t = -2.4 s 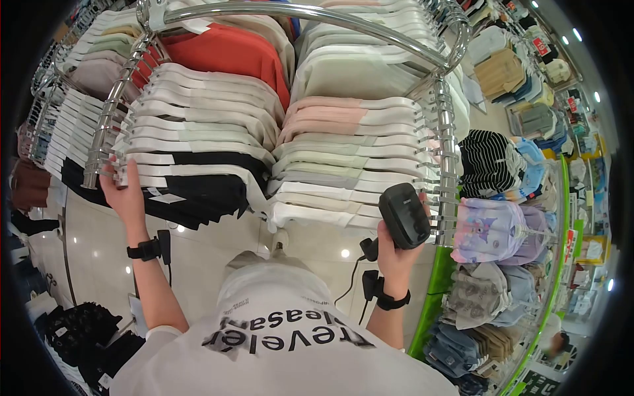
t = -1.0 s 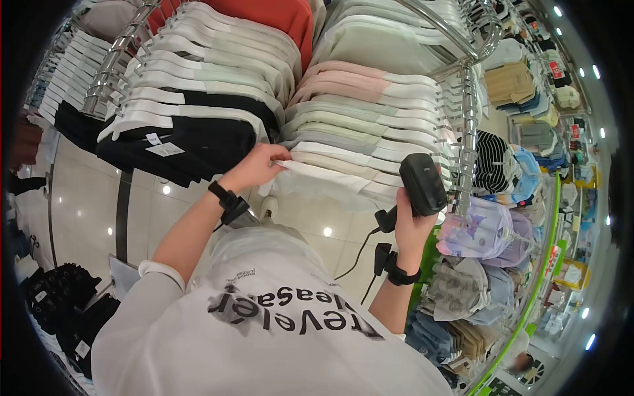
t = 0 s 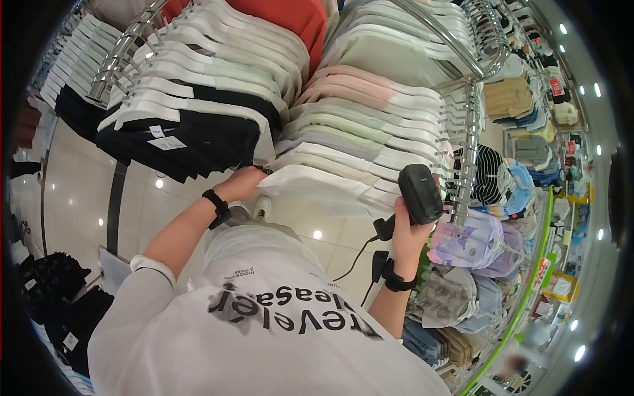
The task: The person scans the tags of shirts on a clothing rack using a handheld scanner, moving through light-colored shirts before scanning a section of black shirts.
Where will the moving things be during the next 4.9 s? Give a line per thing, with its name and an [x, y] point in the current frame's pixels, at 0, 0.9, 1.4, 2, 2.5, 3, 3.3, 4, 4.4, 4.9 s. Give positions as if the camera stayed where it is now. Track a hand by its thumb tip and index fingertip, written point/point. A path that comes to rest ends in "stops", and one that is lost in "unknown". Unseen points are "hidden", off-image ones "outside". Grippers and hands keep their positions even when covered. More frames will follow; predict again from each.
black handheld scanner: [420, 193] [416, 212] [328, 197] [325, 214] [331, 231] [333, 228] [333, 226] [324, 211] [323, 220] [330, 227]
white shirt on hanger: [325, 188] [328, 198] [360, 205] [368, 219] stops
cream shirt on hanger: [335, 168] [335, 168] [335, 168] [337, 184] [341, 182] [339, 188] [341, 193] [366, 206] stops
white shirt on hanger: [339, 156] [339, 156] [339, 156] [339, 156] [339, 156] [339, 156] [339, 156] [339, 156] [345, 174] [337, 166]
left hand: [261, 189]/[268, 185] [255, 192]/[261, 192] [246, 195]/[253, 192] [293, 175]/[294, 160] [286, 141]/[294, 135] [271, 179]/[265, 176] [273, 206]/[268, 200] [276, 202]/[290, 190] [297, 164]/[294, 150] [285, 134]/[291, 129]
right hand: [396, 200]/[425, 181] [387, 219]/[431, 197] [320, 216]/[341, 185] [312, 231]/[325, 205] [321, 245]/[339, 224] [320, 244]/[338, 219] [321, 239]/[339, 209] [316, 228]/[335, 199] [315, 235]/[336, 202] [320, 242]/[338, 207]

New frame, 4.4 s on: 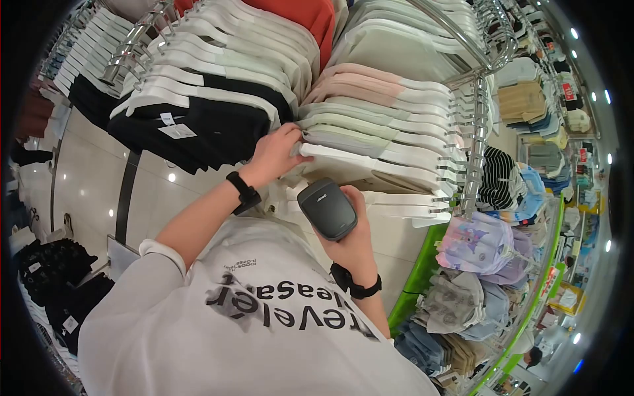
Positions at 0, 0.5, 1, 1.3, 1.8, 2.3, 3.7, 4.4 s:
black handheld scanner: [327, 209] [334, 216] [333, 212] [335, 209] [330, 195] [325, 195] [327, 198] [327, 169]
white shirt on hanger: [352, 165] [342, 155] [336, 155] [319, 162] [302, 167] [231, 90] stops
gray shirt on hanger: [352, 148] [352, 148] [352, 148] [352, 148] [352, 148] [336, 159] [335, 163] [246, 86]
left hand: [304, 155]/[301, 140] [294, 125]/[300, 121] [288, 137]/[296, 133] [276, 163]/[286, 161] [283, 199]/[286, 196] [282, 169]/[291, 159] [281, 180]/[284, 179] [191, 114]/[178, 123]
right hand: [318, 224]/[340, 191] [323, 232]/[342, 196] [321, 227]/[340, 193] [320, 225]/[340, 187] [315, 213]/[315, 195] [313, 215]/[313, 195] [312, 216]/[322, 185] [305, 184]/[321, 159]

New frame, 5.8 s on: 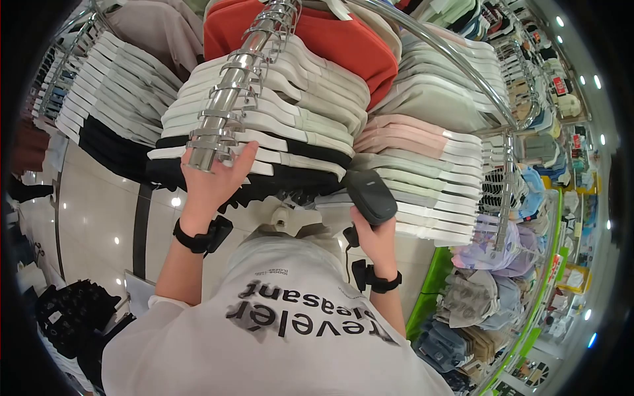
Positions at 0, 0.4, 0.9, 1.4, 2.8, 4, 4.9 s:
black handheld scanner: [371, 196] [336, 202] [327, 204] [322, 207] [318, 209] [347, 213] [329, 217]
black shirt with tag: [256, 187] [256, 187] [256, 187] [256, 187] [278, 212] [293, 234] [298, 225]
beige shirt on hanger: [300, 162] [300, 162] [300, 162] [300, 162] [300, 162] [295, 187] [296, 182]
left hand: [254, 150]/[230, 112] [251, 149]/[227, 111] [252, 148]/[230, 108] [250, 147]/[231, 107] [253, 147]/[230, 110] [240, 177]/[229, 113] [237, 175]/[231, 109]
right hand: [353, 209]/[357, 201] [321, 219]/[336, 186] [313, 222]/[328, 186] [309, 226]/[321, 191] [313, 231]/[312, 216] [327, 231]/[337, 197] [320, 241]/[321, 213]

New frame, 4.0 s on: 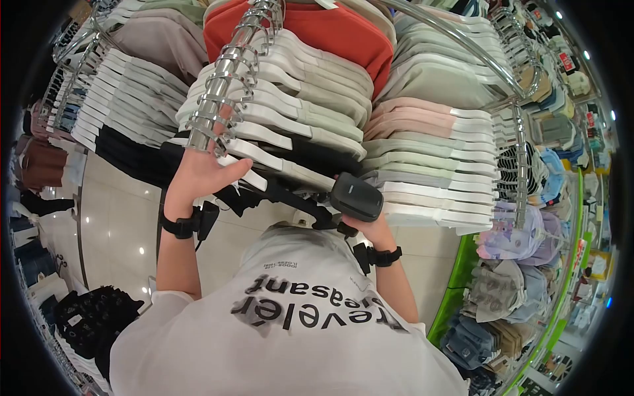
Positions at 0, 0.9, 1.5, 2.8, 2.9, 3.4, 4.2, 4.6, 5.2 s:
black handheld scanner: [357, 198] [340, 205] [336, 201] [363, 208] [358, 204] [347, 202] stops
left hand: [243, 164]/[228, 106] [240, 163]/[230, 102] [237, 164]/[230, 102] [238, 165]/[232, 103] [243, 168]/[231, 105] [241, 163]/[229, 103] [258, 143]/[223, 116] stops
right hand: [338, 218]/[346, 183] [333, 230]/[333, 202] [333, 217]/[331, 203] [350, 227]/[359, 186] [346, 225]/[353, 183] [339, 225]/[343, 188] unknown

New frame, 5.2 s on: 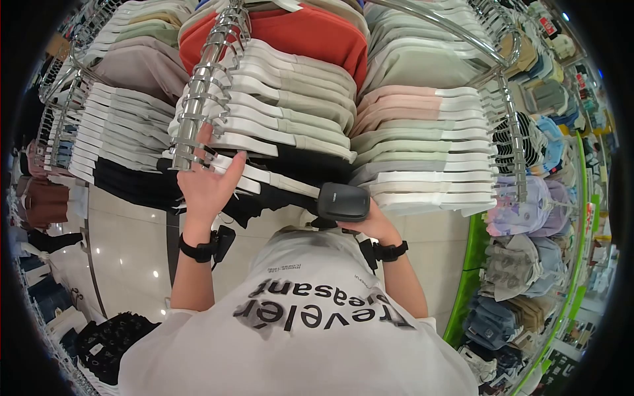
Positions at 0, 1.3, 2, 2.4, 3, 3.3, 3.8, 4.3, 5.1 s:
black handheld scanner: [344, 202] [351, 196] [351, 196] [353, 195] [335, 195] [336, 196] [345, 169] [343, 158] [344, 173]
black shirt with tag: [263, 198] [263, 203] [263, 202] [261, 201] [259, 203] [256, 204] [255, 212] [256, 215] [250, 204]
beige shirt on hanger: [292, 184] [291, 197] [292, 198] [291, 198] [289, 202] [286, 203] [286, 211] [286, 214] [297, 187]
left hand: [242, 158]/[209, 130] [237, 160]/[211, 126] [238, 161]/[212, 125] [240, 163]/[213, 127] [236, 164]/[211, 126] [236, 166]/[212, 125] [236, 174]/[210, 127] [238, 176]/[210, 127] [226, 185]/[197, 156]
right hand: [337, 224]/[335, 199] [336, 218]/[345, 180] [340, 221]/[346, 175] [342, 220]/[347, 175] [330, 218]/[331, 187] [334, 218]/[333, 193] [339, 186]/[339, 173] [339, 176]/[340, 163] [338, 190]/[341, 178]

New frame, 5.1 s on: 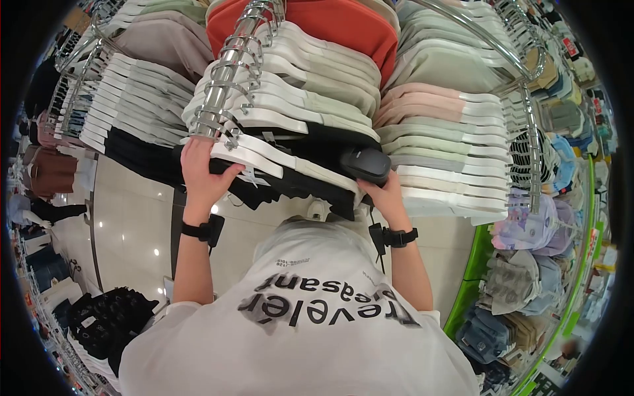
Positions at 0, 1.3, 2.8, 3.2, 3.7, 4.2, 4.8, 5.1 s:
black handheld scanner: [365, 164] [345, 186] [362, 181] [353, 190] [350, 179] [351, 172] [341, 191] [336, 195]
black shirt with tag: [267, 185] [255, 181] [267, 182] [268, 185] [268, 185] [269, 188] [266, 193] [265, 185]
beige shirt on hanger: [317, 172] [317, 142] stops
black shirt with tag: [325, 141] [327, 125] stops
left hand: [244, 163]/[217, 131] [200, 166]/[197, 163] [171, 187]/[175, 183] [187, 196]/[203, 186] [210, 185]/[210, 182] [199, 179]/[211, 184] [223, 203]/[217, 194] [228, 199]/[221, 191]
right hand: [357, 181]/[360, 169] [340, 202]/[342, 167] [354, 194]/[358, 183] [347, 207]/[348, 191] [343, 196]/[345, 189] [345, 187]/[344, 179] [338, 203]/[339, 195] [337, 209]/[339, 198]

